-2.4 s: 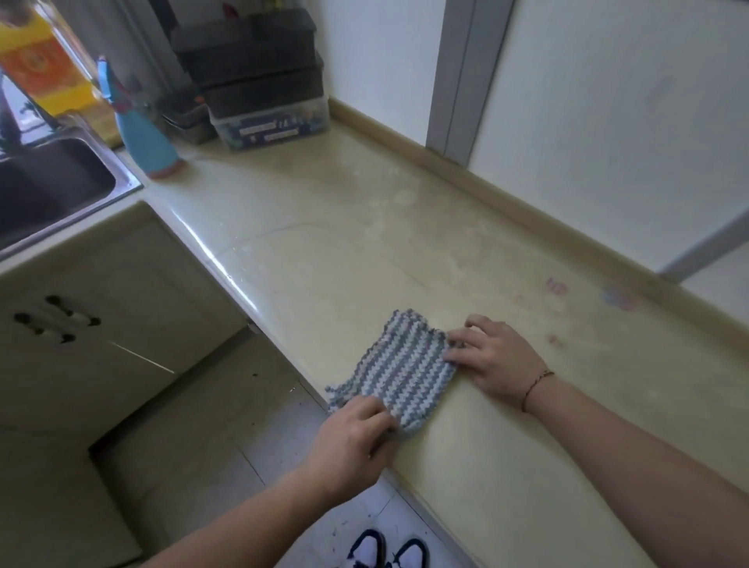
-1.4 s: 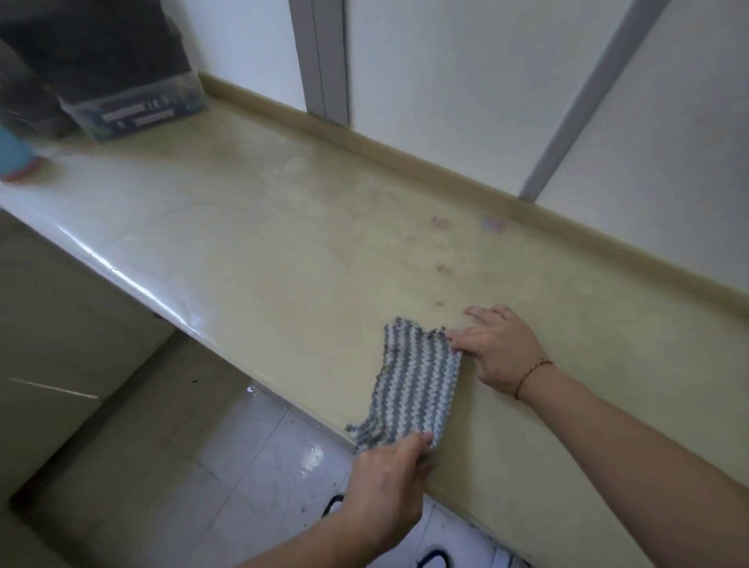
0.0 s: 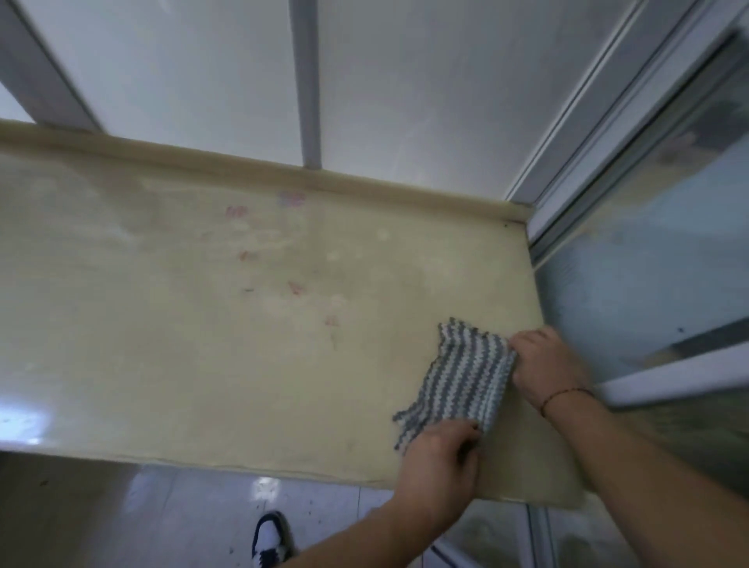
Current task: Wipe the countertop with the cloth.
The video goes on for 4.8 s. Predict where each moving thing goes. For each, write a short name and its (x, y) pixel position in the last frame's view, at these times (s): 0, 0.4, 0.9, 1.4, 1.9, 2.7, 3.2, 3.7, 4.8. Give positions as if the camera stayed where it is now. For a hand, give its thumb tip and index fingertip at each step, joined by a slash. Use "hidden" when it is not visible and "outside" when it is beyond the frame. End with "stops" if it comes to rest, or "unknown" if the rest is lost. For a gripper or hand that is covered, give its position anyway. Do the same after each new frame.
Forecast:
gray and white striped cloth: (462, 381) (493, 396) (499, 425) (459, 428) (428, 428) (234, 412) (78, 395) outside outside
left hand: (475, 448)/(483, 436) (476, 443)/(483, 445) (447, 417)/(461, 414) (448, 417)/(451, 399) (425, 437)/(415, 417) (210, 434)/(202, 418) (36, 419)/(42, 396) outside outside
right hand: (516, 360)/(513, 365) (554, 407)/(551, 406) (497, 474)/(497, 490) (451, 450)/(448, 461) (439, 435)/(439, 425) (235, 383)/(221, 364) (92, 362)/(82, 356) outside outside

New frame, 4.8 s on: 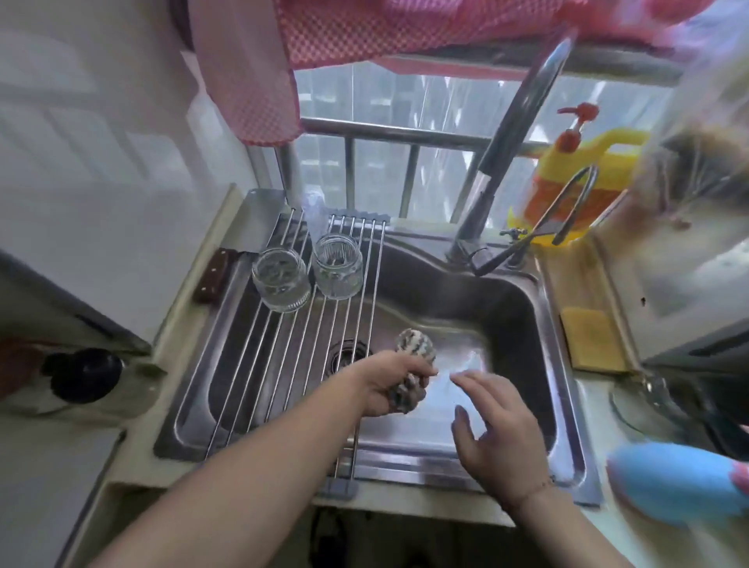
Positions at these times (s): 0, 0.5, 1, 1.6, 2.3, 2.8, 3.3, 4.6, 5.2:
gray and white striped cloth: (411, 365) hidden hidden (451, 364) (449, 362) (447, 360) (424, 363) hidden hidden
left hand: (436, 379)/(429, 376) (433, 388)/(433, 379) (430, 399)/(455, 366) (441, 355)/(444, 370) (441, 326)/(427, 360) (439, 336)/(435, 354) (395, 329)/(399, 325) unknown
right hand: (455, 410)/(450, 373) (442, 372)/(438, 350) (441, 413)/(460, 395) (445, 372)/(448, 340) (442, 342)/(434, 376) (448, 345)/(454, 350) (432, 335)/(424, 339) unknown

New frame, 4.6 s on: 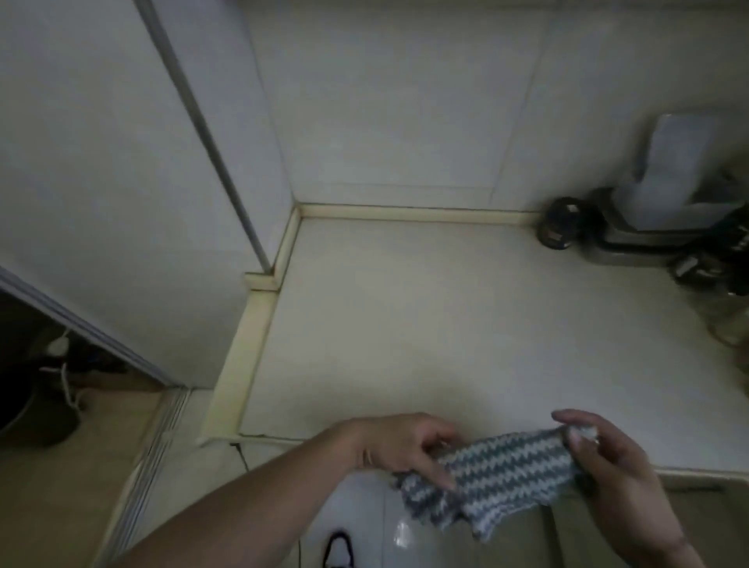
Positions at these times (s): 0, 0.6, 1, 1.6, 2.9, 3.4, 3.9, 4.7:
gray and white striped cloth: (497, 474) (338, 413) (317, 407) (312, 404) (311, 353) (334, 294) (303, 393) (304, 394)
left hand: (452, 480)/(463, 461) (287, 391)/(292, 374) (279, 380)/(282, 368) (295, 399)/(292, 377) (253, 320)/(252, 322) (262, 304)/(258, 298) (259, 476)/(303, 416) (277, 434)/(268, 404)
right hand: (554, 431)/(547, 426) (401, 413)/(395, 374) (360, 387)/(349, 356) (315, 420)/(320, 415) (359, 317)/(352, 324) (378, 246)/(366, 246) (293, 439)/(279, 436) (359, 404)/(368, 404)

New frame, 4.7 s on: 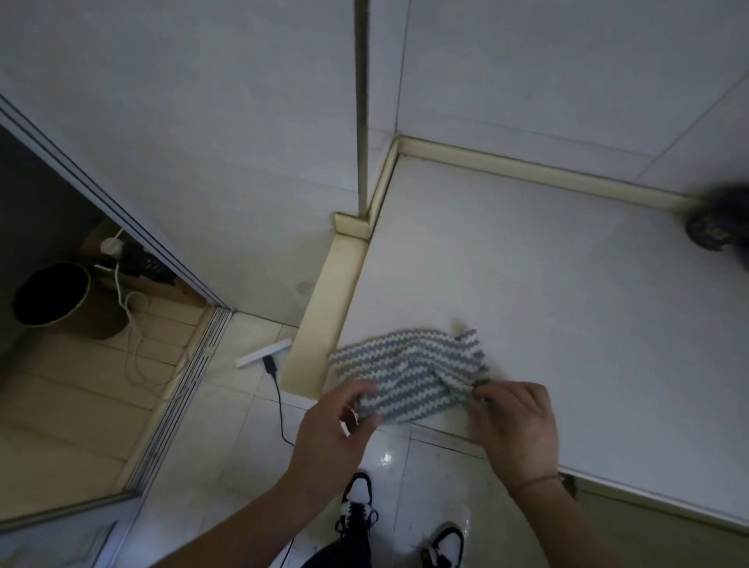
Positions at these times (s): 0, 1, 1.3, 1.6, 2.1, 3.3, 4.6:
gray and white striped cloth: (412, 372) (433, 391) (392, 374) (391, 362) (429, 218) (414, 369) (532, 249)
left hand: (382, 414)/(380, 382) (380, 359)/(384, 318) (344, 326)/(352, 310) (378, 408)/(379, 368) (422, 245)/(419, 212) (408, 430)/(397, 384) (530, 284)/(527, 243)
right hand: (473, 397)/(477, 396) (508, 384)/(519, 345) (427, 359)/(410, 327) (391, 393)/(408, 371) (430, 238)/(439, 209) (413, 425)/(421, 392) (534, 274)/(532, 246)

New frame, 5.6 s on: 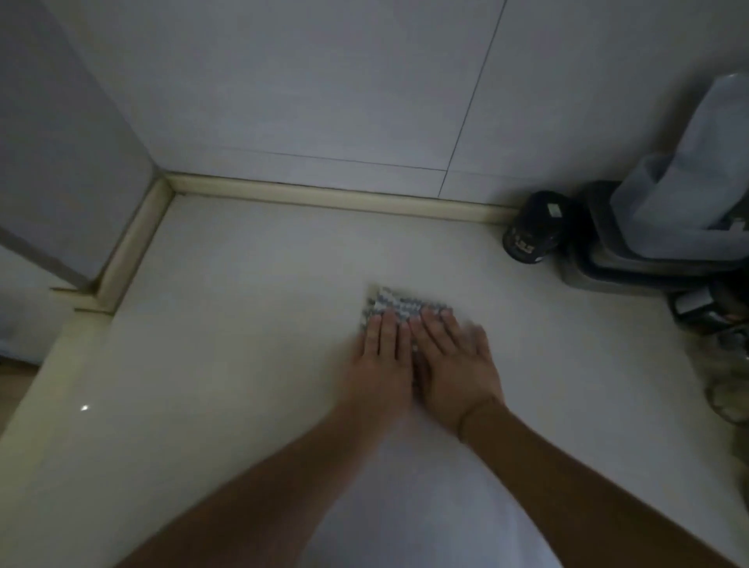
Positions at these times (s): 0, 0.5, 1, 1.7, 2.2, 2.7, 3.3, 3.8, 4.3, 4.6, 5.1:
gray and white striped cloth: (406, 316) (425, 224) (453, 314) (508, 498) (526, 289) (573, 303) (634, 344) (708, 548) (509, 504) (288, 475) (92, 465)
left hand: (404, 373)/(392, 347) (435, 258)/(421, 221) (459, 363)/(449, 312) outside/(491, 526) (535, 332)/(523, 284) (590, 351)/(573, 303) (646, 402)/(636, 347) outside/(697, 552) outside/(496, 520) outside/(274, 508) (66, 563)/(75, 481)
right hand: (415, 357)/(410, 321) (434, 247)/(431, 220) (461, 347)/(458, 311) outside/(515, 524) (532, 319)/(527, 284) (580, 336)/(576, 299) (646, 381)/(634, 345) outside/(714, 545) outside/(512, 529) (292, 558)/(309, 499) (84, 554)/(127, 489)

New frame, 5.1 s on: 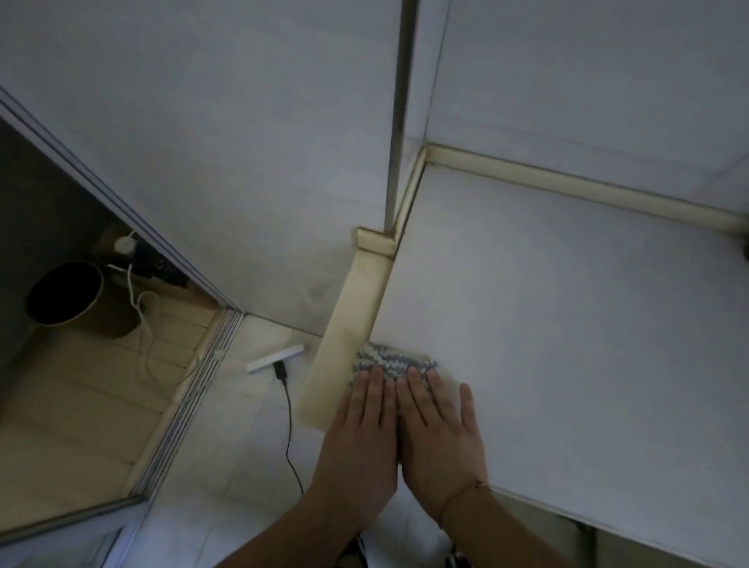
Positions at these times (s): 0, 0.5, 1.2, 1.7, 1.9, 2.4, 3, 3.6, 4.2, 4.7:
gray and white striped cloth: (394, 372) (461, 202) (525, 200) (506, 383) (502, 411) (630, 335) (670, 228) (722, 423) outside outside
left hand: (395, 441)/(382, 382) (457, 234)/(457, 197) (521, 239)/(518, 202) (509, 451)/(505, 386) (516, 482)/(508, 413) (640, 387)/(612, 349) (679, 268)/(669, 226) (740, 500)/(724, 431) outside outside
right hand: (403, 438)/(408, 399) (468, 230)/(467, 201) (528, 227)/(528, 202) (505, 448)/(512, 392) (510, 490)/(509, 443) (642, 383)/(629, 345) (674, 256)/(674, 227) outside/(725, 457) outside outside

